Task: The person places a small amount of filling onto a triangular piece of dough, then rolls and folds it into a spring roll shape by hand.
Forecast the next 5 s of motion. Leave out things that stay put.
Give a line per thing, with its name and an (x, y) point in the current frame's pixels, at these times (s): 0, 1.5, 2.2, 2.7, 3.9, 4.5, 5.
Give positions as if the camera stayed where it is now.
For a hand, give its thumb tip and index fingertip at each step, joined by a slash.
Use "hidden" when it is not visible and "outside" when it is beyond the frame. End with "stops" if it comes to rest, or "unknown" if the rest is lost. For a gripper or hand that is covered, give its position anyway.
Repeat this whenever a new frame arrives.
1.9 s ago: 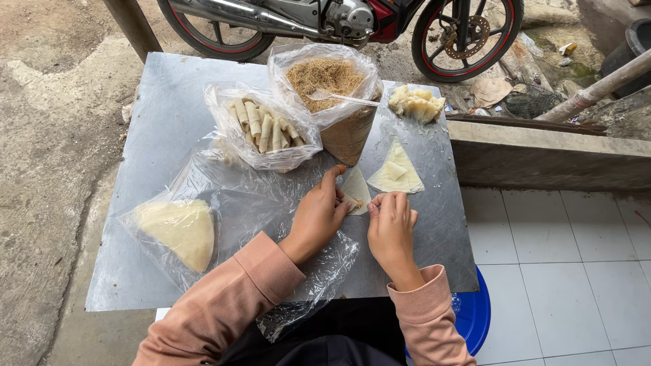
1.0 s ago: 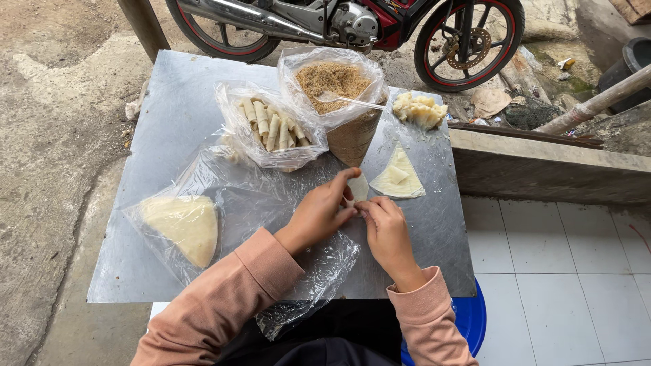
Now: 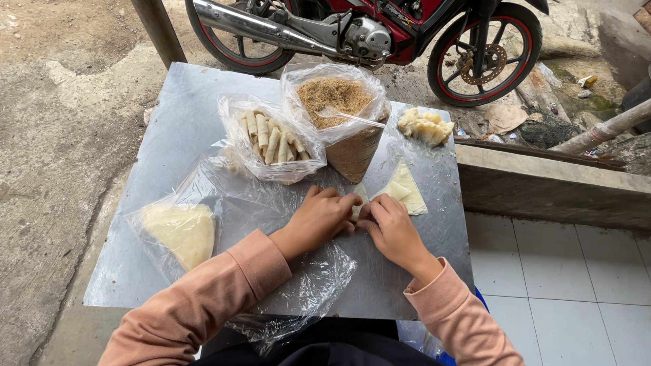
triangular dough wrapper: (359, 203) (356, 195) (356, 198) (358, 200) (287, 131) (261, 138) (261, 138)
triangular dough wrapper: (403, 189) (403, 189) (403, 189) (403, 189) (417, 179) (401, 192) (358, 215)
left hand: (351, 228)/(355, 204) (351, 196)/(354, 178) (352, 198)/(357, 181) (354, 197)/(355, 175) (289, 132)/(287, 100) (324, 173)/(318, 142) (345, 209)/(346, 190)
right hand: (363, 223)/(365, 216) (361, 198)/(366, 194) (360, 202)/(362, 198) (363, 199)/(373, 192) (416, 173)/(422, 162) (412, 182)/(408, 172) (367, 208)/(354, 198)

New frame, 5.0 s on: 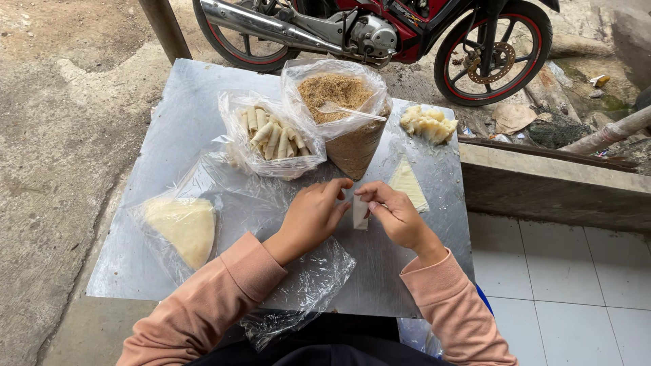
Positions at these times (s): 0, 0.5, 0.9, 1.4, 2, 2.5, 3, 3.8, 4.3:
clear plastic spoon: (352, 113) (352, 113) (352, 113) (352, 99) (358, 97) (391, 123) (381, 212) (384, 221) (364, 96)
left hand: (347, 205)/(348, 185) (346, 209)/(344, 184) (346, 216)/(343, 191) (341, 217)/(344, 186) (342, 220)/(342, 189) (342, 220)/(342, 190) (335, 214)/(338, 188) (346, 219)/(339, 190) (344, 222)/(348, 191)
right hand: (370, 204)/(356, 193) (365, 231)/(363, 219) (376, 169)/(391, 142) (380, 95)/(372, 94) (386, 83)/(374, 88) (433, 118)/(422, 120) (408, 207)/(397, 207) (417, 227)/(409, 223) (382, 108)/(381, 92)

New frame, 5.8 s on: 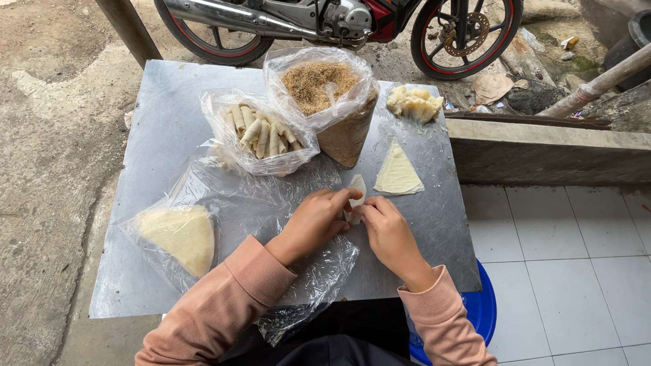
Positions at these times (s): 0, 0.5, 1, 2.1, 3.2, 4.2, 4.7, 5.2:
triangular dough wrapper: (355, 199) (357, 194) (360, 196) (356, 192) (357, 189) (368, 174) (290, 128) hidden
triangular dough wrapper: (398, 172) (398, 172) (398, 172) (398, 172) (398, 172) (398, 172) (410, 165) (369, 206)
left hand: (347, 227)/(358, 195) (353, 208)/(353, 192) (353, 210)/(357, 196) (351, 190)/(353, 179) (353, 188)/(354, 174) (366, 176)/(367, 158) (294, 130)/(288, 99) (243, 130)/(195, 104)
right hand: (361, 218)/(355, 210) (358, 207)/(357, 205) (363, 215)/(365, 210) (358, 195)/(363, 193) (361, 192)/(363, 187) (389, 192)/(393, 179) (383, 185)/(386, 181) (363, 193)/(364, 186)

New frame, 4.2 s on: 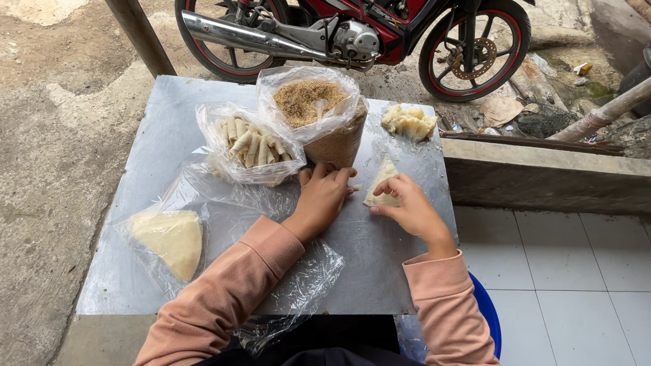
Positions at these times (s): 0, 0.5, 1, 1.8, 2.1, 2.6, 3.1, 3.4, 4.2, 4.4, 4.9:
triangular dough wrapper: (353, 188) (271, 141) hidden hidden hidden hidden hidden hidden hidden hidden hidden
triangular dough wrapper: (384, 182) (392, 180) (348, 220) (338, 220) stops
clear plastic spoon: (320, 110) hidden hidden hidden hidden hidden hidden hidden (343, 110) (352, 106) (383, 164)
left hand: (352, 189)/(353, 173) (276, 143)/(269, 114) (227, 142)/(184, 117) (210, 132)/(167, 96) (250, 111)/(220, 77) (275, 88)/(260, 59) (265, 106)/(247, 70) (256, 125)/(226, 78) (334, 222)/(334, 196) (344, 229)/(341, 198) (325, 230)/(323, 199)
right hand: (374, 206)/(379, 194) (366, 199)/(369, 195) (345, 205)/(347, 199) (321, 126)/(312, 113) (298, 106)/(287, 98) (291, 129)/(287, 120) (357, 80)/(363, 84) (352, 80)/(355, 84) (357, 102)/(358, 104) (373, 99)/(371, 102) (418, 160)/(412, 161)

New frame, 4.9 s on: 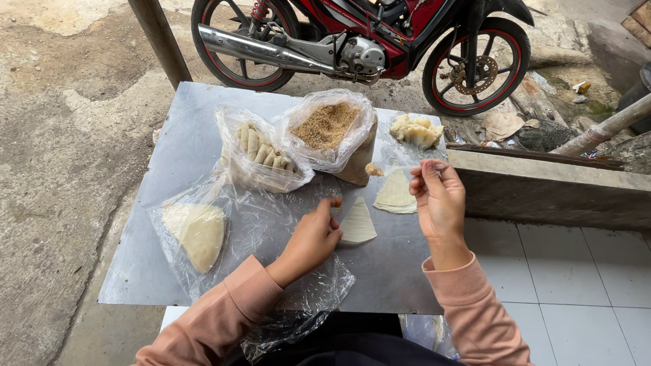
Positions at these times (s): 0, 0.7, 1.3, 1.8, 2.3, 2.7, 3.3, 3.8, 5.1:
triangular dough wrapper: (357, 224) (357, 224) (357, 224) (357, 224) (348, 222) (348, 219) (350, 210) stops
clear plastic spoon: (396, 169) (373, 221) (387, 215) (360, 113) stops
left hand: (339, 231)/(337, 201) (337, 231)/(334, 199) (341, 224)/(339, 196) (346, 231)/(344, 198) (346, 231)/(343, 197) (348, 232)/(344, 197) (342, 236)/(355, 210) (349, 218)/(351, 196) (350, 214)/(346, 197)
right hand: (430, 164)/(424, 166) (395, 216)/(392, 215) (416, 211)/(411, 211) (375, 109)/(377, 107) (376, 235)/(374, 223) (370, 228)/(365, 224) (355, 232)/(352, 224) (356, 224)/(360, 219) (358, 218)/(363, 214)

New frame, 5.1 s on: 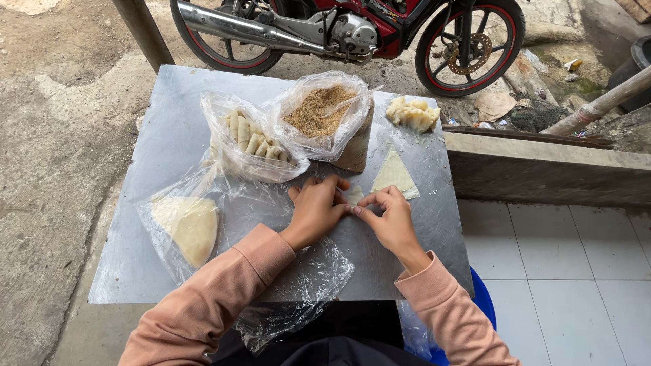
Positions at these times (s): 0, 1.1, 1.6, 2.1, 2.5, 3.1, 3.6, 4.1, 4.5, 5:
triangular dough wrapper: (352, 201) (356, 193) (361, 180) (372, 175) (368, 178) (372, 178) (372, 179) (375, 186) (375, 182) (368, 167)
left hand: (349, 205)/(344, 188) (351, 187)/(348, 169) (354, 180)/(358, 165) (366, 180)/(355, 156) (365, 183)/(352, 159) (367, 185)/(355, 159) (365, 184)/(355, 164) (367, 185)/(358, 161) (367, 179)/(363, 156) (354, 180)/(345, 140)
right hand: (357, 209)/(361, 205) (361, 188)/(367, 182) (372, 178)/(370, 170) (372, 182)/(372, 175) (374, 187)/(372, 179) (378, 181)/(377, 181) (382, 179)/(380, 173) (380, 184)/(379, 178) (385, 173)/(380, 174) (393, 170)/(394, 158)

